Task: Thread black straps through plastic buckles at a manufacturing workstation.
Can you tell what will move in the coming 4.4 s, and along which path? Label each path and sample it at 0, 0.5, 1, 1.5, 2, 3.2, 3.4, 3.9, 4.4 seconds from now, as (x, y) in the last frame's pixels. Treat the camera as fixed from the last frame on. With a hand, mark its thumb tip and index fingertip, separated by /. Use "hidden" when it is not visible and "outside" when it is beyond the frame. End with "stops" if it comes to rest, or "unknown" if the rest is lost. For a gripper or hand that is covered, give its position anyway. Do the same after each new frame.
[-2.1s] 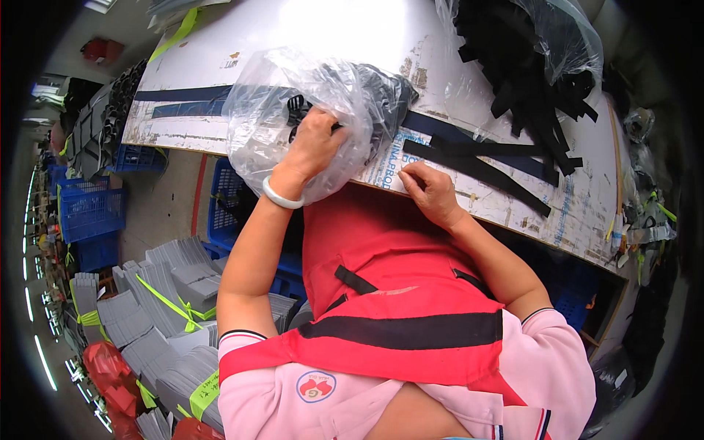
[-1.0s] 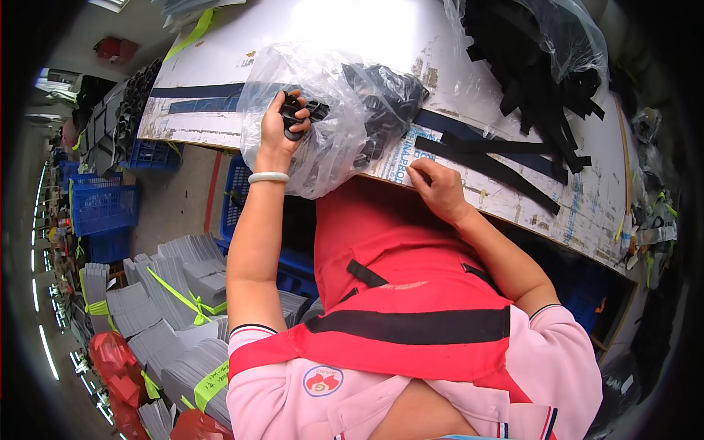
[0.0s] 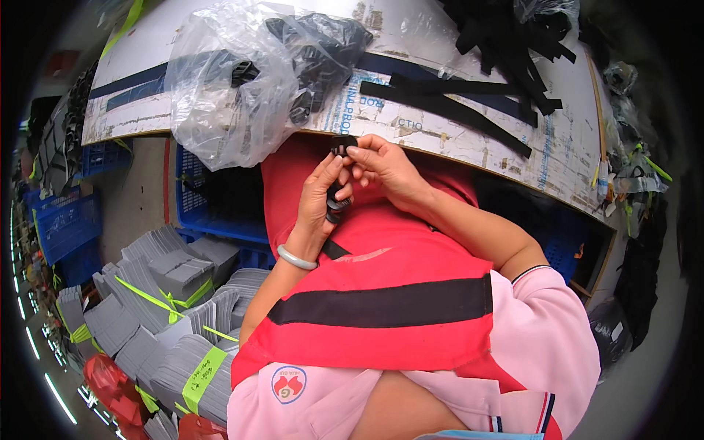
black webbing strap: (462, 87) (462, 103) (385, 181) (391, 195) (379, 188) (269, 203) hidden hidden hidden
black webbing strap: (440, 107) (440, 107) (440, 107) (440, 107) (440, 107) (447, 121) (443, 117) (392, 198) (368, 194)
handful of black plastic buckles: (336, 202) (329, 190) (324, 190) (326, 180) (323, 203) (205, 257) (239, 236) (322, 204) (324, 207)
black plastic buckle: (344, 144) (343, 156) (343, 154) (345, 153) (336, 151) (212, 210) hidden hidden hidden
left hand: (335, 159)/(345, 157) (344, 163)/(347, 163) (344, 164)/(342, 160) (341, 163)/(338, 156) (328, 160)/(335, 155) (202, 224)/(208, 216) (219, 206)/(232, 196) (316, 164)/(322, 156) (321, 171)/(323, 163)
right hand: (353, 149)/(352, 154) (417, 105)/(420, 90) (365, 153)/(367, 157) (357, 146)/(354, 160) (346, 152)/(340, 150) (361, 105)/(366, 98) (367, 97)/(374, 87) (323, 166)/(327, 171) (326, 162)/(308, 153)

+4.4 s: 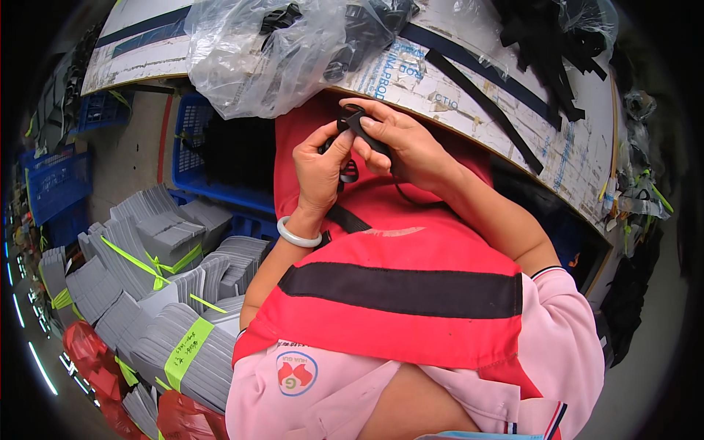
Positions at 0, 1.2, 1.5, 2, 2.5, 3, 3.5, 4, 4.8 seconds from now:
black webbing strap: (394, 165) (393, 174) (394, 172) (369, 138) (359, 148) (348, 181) hidden hidden hidden
black webbing strap: (488, 106) (488, 106) (488, 106) (488, 106) (488, 106) (488, 106) (492, 110) (378, 179) (375, 156)
handful of black plastic buckles: (348, 172) (335, 151) (335, 175) (341, 164) (330, 173) (321, 195) (215, 204) (328, 163) (334, 195)
black plastic buckle: (349, 117) (349, 122) (344, 124) (346, 116) (348, 134) (344, 164) hidden hidden hidden
left hand: (350, 132)/(353, 124) (347, 136)/(351, 124) (337, 125)/(351, 126) (346, 122)/(347, 115) (343, 144)/(341, 133) (337, 166)/(337, 157) (189, 170)/(200, 160) (315, 106)/(329, 102) (339, 155)/(364, 177)
right hand: (365, 120)/(342, 109) (358, 119)/(341, 109) (359, 129)/(349, 130) (364, 129)/(359, 118) (361, 121)/(363, 134) (350, 150)/(356, 162) (438, 66)/(446, 62) (341, 157)/(349, 165) (364, 168)/(366, 166)

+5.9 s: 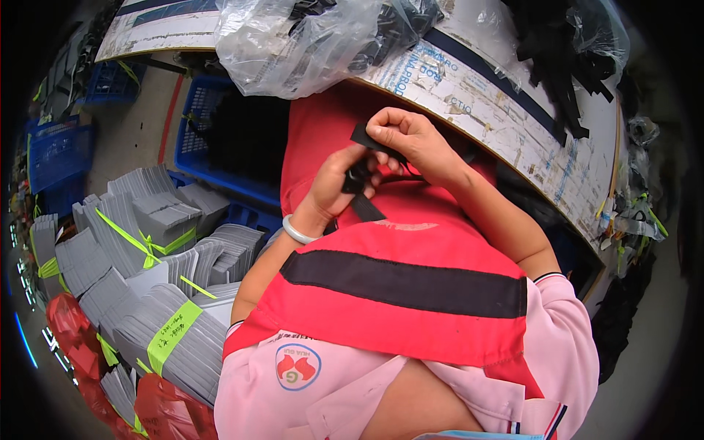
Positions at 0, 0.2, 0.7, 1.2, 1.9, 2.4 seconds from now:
black webbing strap: (392, 154) (404, 153) (399, 151) (393, 146) (385, 133) (376, 131)
handful of black plastic buckles: (355, 178) (353, 180) (337, 148) (346, 147) (334, 131) (327, 138)
black plastic buckle: (374, 155) (375, 154) (360, 118) (365, 113) stops
left hand: (362, 141)/(383, 153) (368, 149)/(379, 160) (359, 135)/(362, 132) (359, 133)/(361, 120) (360, 117)/(362, 112) (354, 124)/(358, 116)
right hand: (373, 131)/(371, 140) (383, 127)/(383, 136) (378, 125)/(379, 134) (382, 107)/(374, 116) (387, 124)/(388, 119) (376, 116)/(374, 110)

